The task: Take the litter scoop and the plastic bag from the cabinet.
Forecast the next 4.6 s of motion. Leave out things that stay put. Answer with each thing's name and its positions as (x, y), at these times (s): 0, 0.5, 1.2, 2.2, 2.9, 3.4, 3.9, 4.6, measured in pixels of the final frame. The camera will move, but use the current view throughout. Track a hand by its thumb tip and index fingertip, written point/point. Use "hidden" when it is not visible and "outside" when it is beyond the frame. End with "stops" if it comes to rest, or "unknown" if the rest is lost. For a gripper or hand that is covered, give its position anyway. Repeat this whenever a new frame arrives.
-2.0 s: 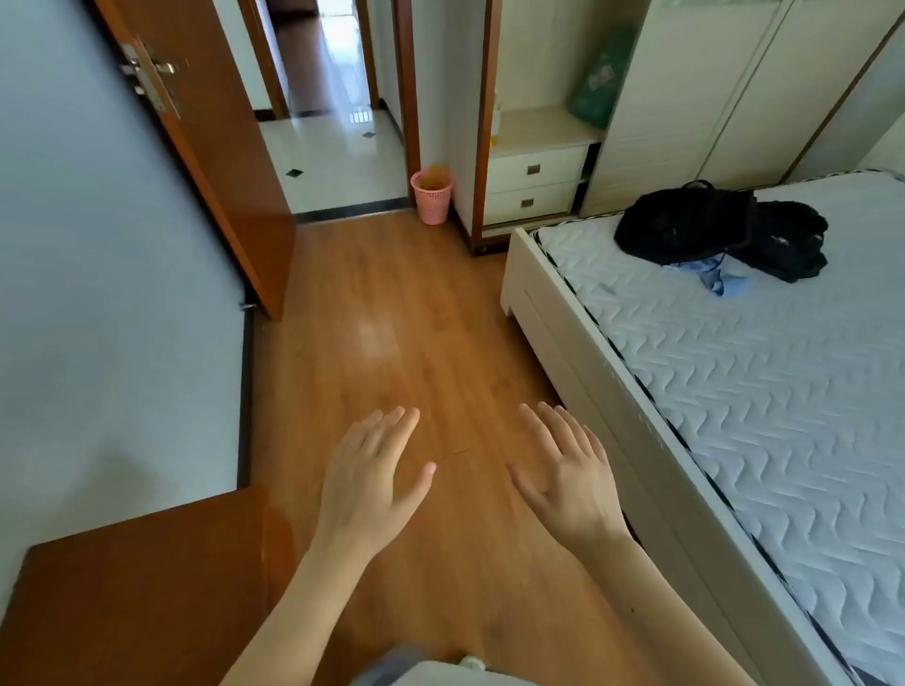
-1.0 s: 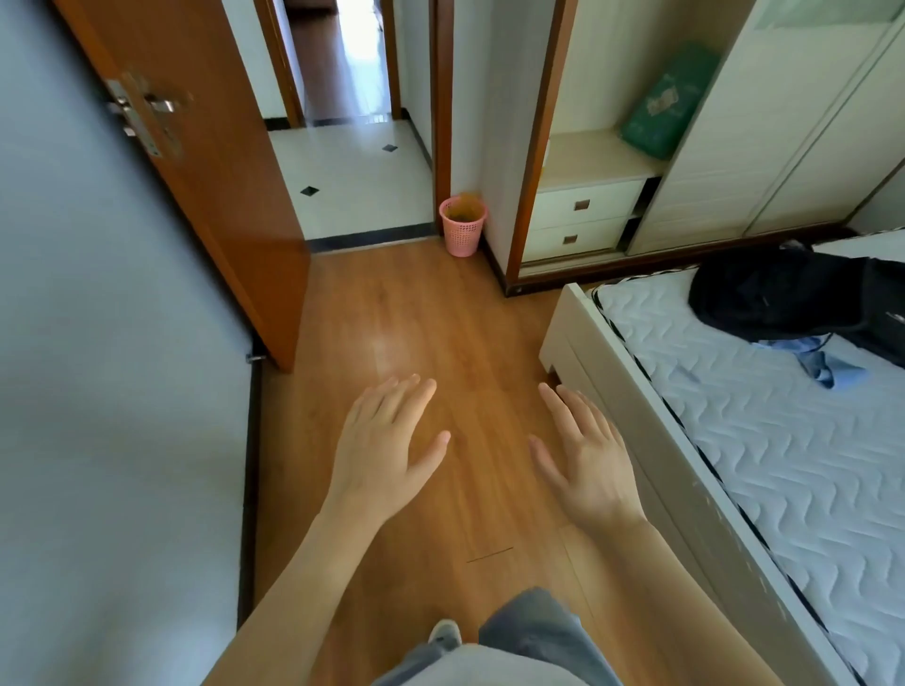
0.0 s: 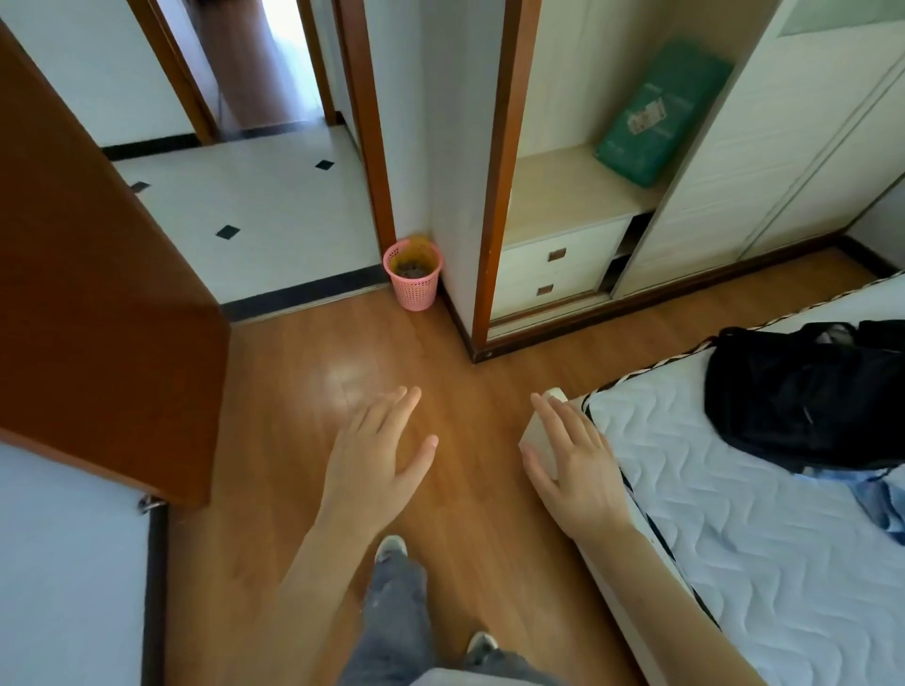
white cat litter sack: (506, 201) (506, 201) (506, 201) (506, 201) (506, 201) (506, 201) (478, 162) (477, 165)
left hand: (435, 434)/(419, 391) (409, 242)/(411, 219) (578, 177)/(587, 169) (651, 90)/(650, 85) (605, 76)/(586, 72) (585, 83)/(564, 79) (510, 120)/(483, 122) (522, 123)/(522, 119)
right hand: (525, 440)/(535, 395) (468, 268)/(490, 244) (617, 209)/(643, 201) (684, 104)/(699, 96) (624, 71)/(616, 67) (595, 79)/(579, 77) (522, 90)/(510, 86) (518, 115)/(514, 122)

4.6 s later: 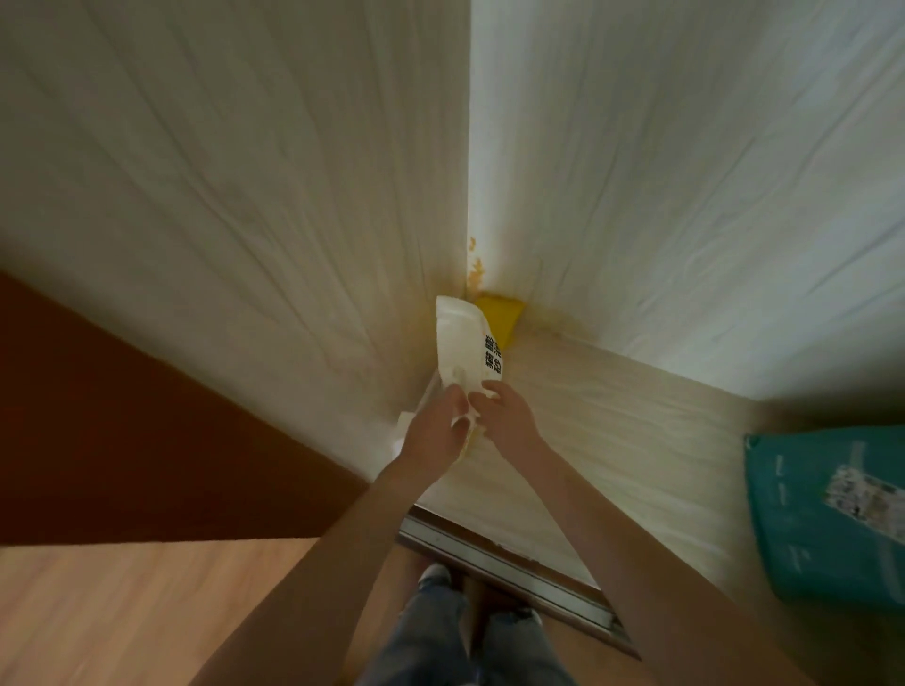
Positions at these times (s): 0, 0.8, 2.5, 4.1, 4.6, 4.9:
white cat litter sack: (464, 365) (479, 388) (469, 402) (469, 370) (458, 407) (460, 421)
gray-blue litter scoop: hidden hidden (464, 422) hidden (471, 406) (492, 398)
left hand: (464, 416)/(464, 414) (461, 408)/(458, 408) (405, 376)/(414, 346) (472, 397)/(474, 392) (471, 419)/(474, 413) unknown
right hand: (468, 398)/(477, 390) (504, 403)/(493, 412) (542, 434)/(544, 442) (532, 421)/(529, 416) (528, 423)/(529, 430) (525, 429)/(526, 431)

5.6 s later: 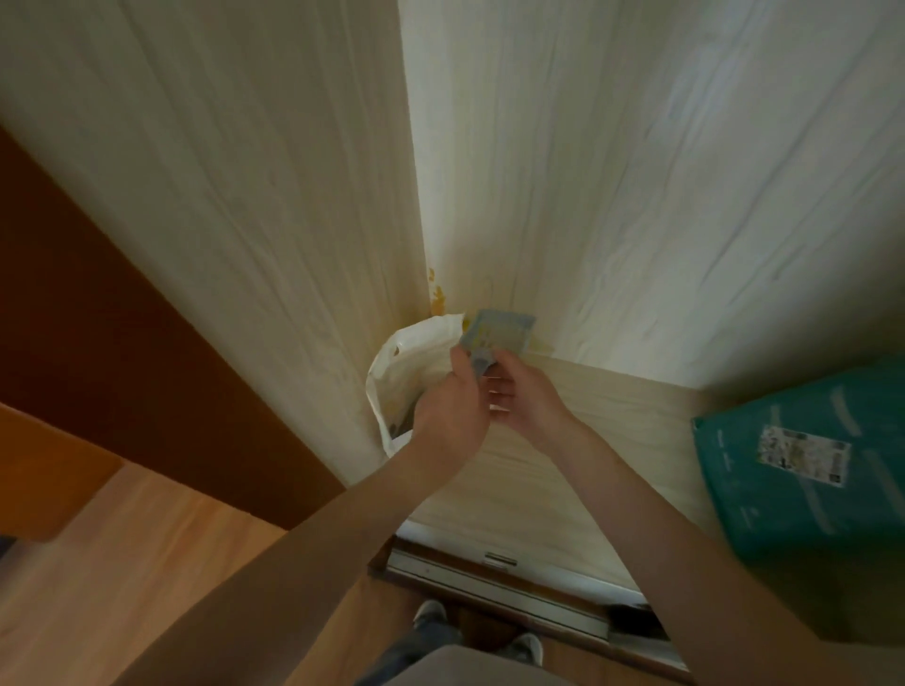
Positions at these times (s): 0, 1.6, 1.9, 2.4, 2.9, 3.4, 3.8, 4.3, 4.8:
white cat litter sack: (409, 379) hidden (397, 380) (385, 382) stops
gray-blue litter scoop: (493, 344) (490, 368) (507, 357) (530, 365) (529, 395) (581, 352) (620, 327) (574, 356) (504, 405)
yellow plastic bag: (457, 326) (457, 326) (457, 326) (464, 324) (481, 356) (514, 340) (536, 337) (525, 381) (498, 512)
right hand: (487, 357)/(475, 370) (497, 383)/(484, 389) (513, 373)/(501, 376) (535, 381)/(521, 385) (534, 407)/(522, 413) (581, 371)/(568, 375) (593, 337)/(599, 343) (529, 383)/(538, 373) (486, 479)/(493, 457)

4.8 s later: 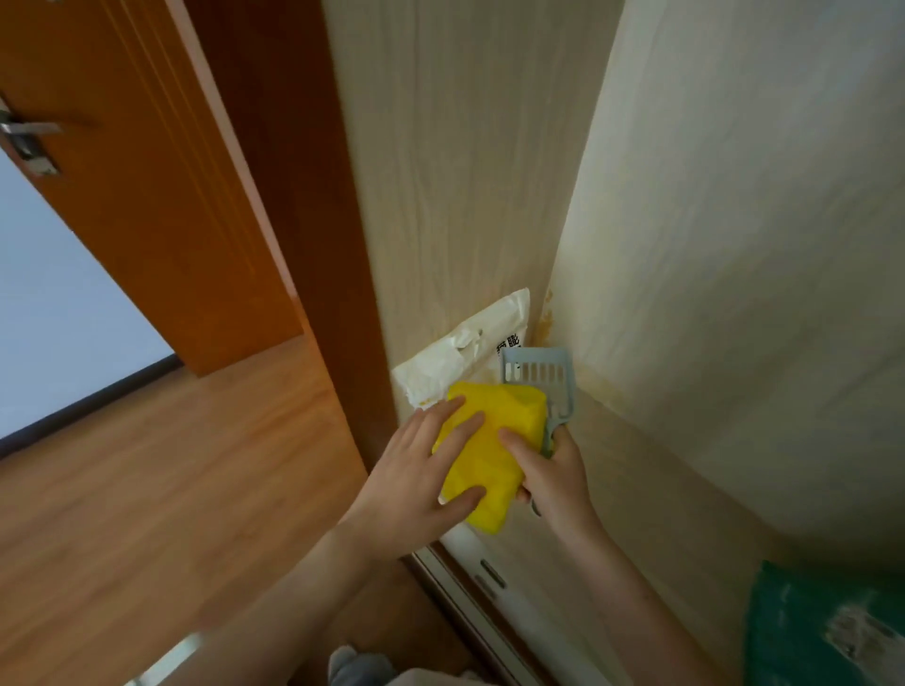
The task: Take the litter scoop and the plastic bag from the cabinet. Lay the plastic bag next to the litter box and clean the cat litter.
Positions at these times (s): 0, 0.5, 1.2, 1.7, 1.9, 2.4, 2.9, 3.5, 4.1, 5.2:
gray-blue litter scoop: (543, 385) (282, 429) (6, 448) outside outside outside outside outside outside hidden
yellow plastic bag: (495, 446) (261, 529) outside outside outside outside outside outside hidden hidden
left hand: (487, 487)/(484, 412) (283, 514)/(273, 485) outside outside outside outside outside outside unknown
right hand: (500, 429)/(515, 422) (260, 503)/(285, 458) (15, 469)/(15, 475) outside outside outside outside outside outside unknown

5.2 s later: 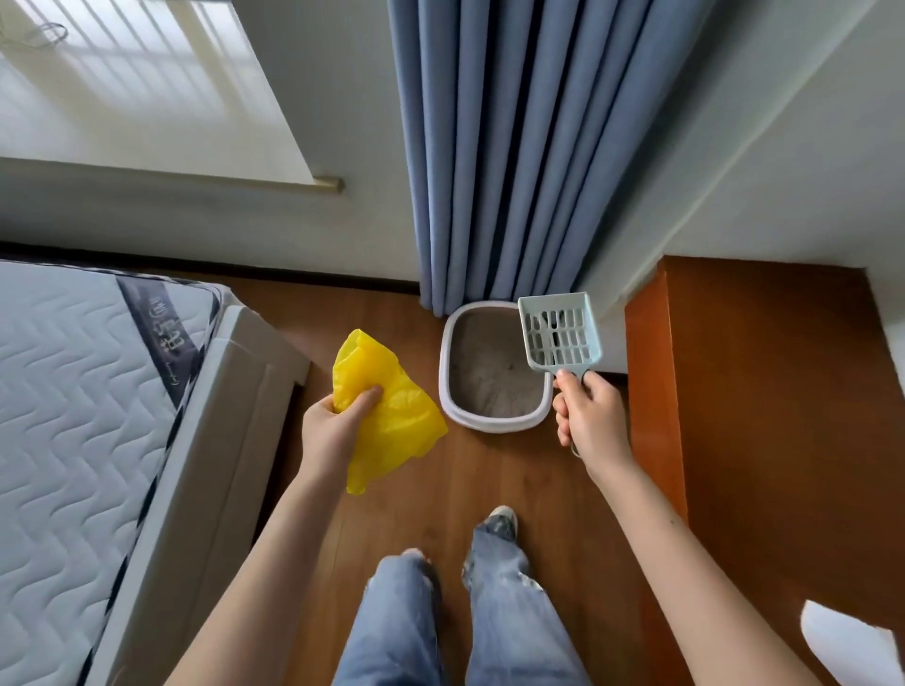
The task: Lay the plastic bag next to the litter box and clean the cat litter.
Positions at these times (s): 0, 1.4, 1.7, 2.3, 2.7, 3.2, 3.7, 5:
gray-blue litter scoop: (561, 348) (507, 340) (501, 348) (492, 349) (494, 354) (498, 359) (513, 382) (520, 391)
yellow plastic bag: (383, 412) (466, 358) (458, 357) (410, 372) (409, 376) (413, 380) stops
left hand: (381, 385)/(370, 395) (473, 342)/(462, 338) (464, 340)/(452, 337) (413, 359)/(395, 353) (412, 365)/(396, 354) (442, 345)/(438, 326) (458, 368)/(464, 355) (409, 365)/(399, 351)
right hand: (561, 372)/(550, 386) (505, 349)/(504, 356) (498, 357)/(497, 364) (489, 358)/(488, 364) (492, 362)/(490, 368) (504, 363)/(508, 370) (521, 382)/(518, 383) (478, 374)/(474, 363)

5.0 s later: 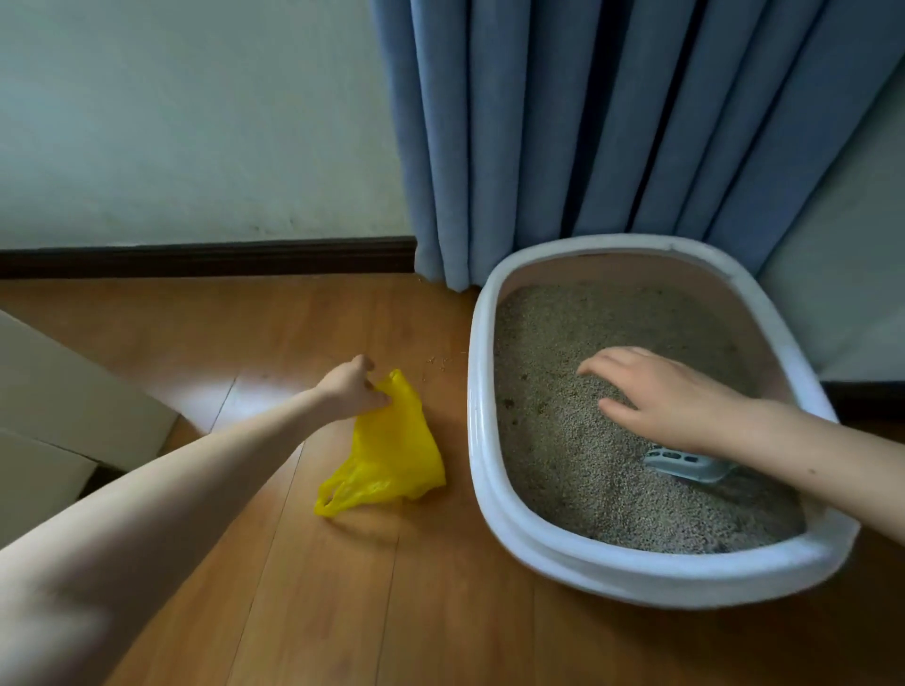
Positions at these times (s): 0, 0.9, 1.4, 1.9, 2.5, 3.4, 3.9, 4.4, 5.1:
yellow plastic bag: (389, 450) (607, 312) (637, 269) (626, 306) (598, 379) (600, 299) (603, 319) (594, 334) (577, 372)
left hand: (390, 398)/(369, 368) (588, 260)/(592, 281) (613, 277)/(606, 287) (495, 308)/(506, 303) (656, 318)/(638, 311) (498, 267)/(506, 264) (465, 256)/(483, 263) (542, 293)/(506, 229) (561, 346)/(547, 308)
right hand: (594, 397)/(572, 366) (648, 285)/(623, 280) (681, 268)/(663, 263) (761, 276)/(742, 282) (694, 244)/(666, 262) (723, 304)/(696, 289) (686, 311)/(660, 324) (666, 296)/(639, 312) (673, 322)/(652, 323)

